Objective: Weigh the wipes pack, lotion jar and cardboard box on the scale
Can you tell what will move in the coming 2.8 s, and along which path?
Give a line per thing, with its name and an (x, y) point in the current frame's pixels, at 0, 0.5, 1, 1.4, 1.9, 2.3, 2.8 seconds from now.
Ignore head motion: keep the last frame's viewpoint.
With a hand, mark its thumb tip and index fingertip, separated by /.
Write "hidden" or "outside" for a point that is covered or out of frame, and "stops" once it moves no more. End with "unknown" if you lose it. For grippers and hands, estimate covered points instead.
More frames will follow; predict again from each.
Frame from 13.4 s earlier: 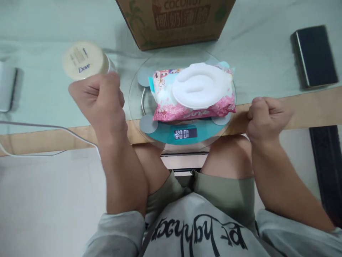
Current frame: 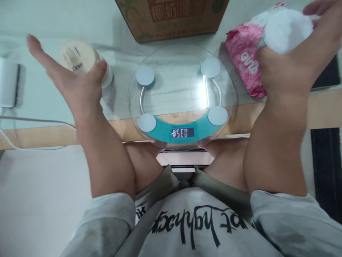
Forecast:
pink wet wipes pack with white lid: (265, 49) (231, 63) (193, 80) stops
left hand: (100, 67)/(30, 40) (63, 28)/(97, 69) unknown

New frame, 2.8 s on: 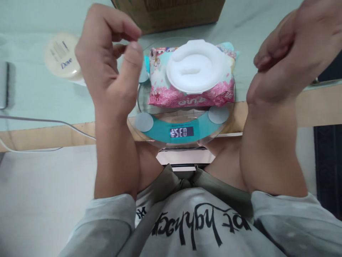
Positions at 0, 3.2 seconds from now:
pink wet wipes pack with white lid: (192, 76) (199, 63)
left hand: (136, 45)/(142, 43) outside/(81, 58)
right hand: outside/(284, 49) (209, 83)/(204, 22)

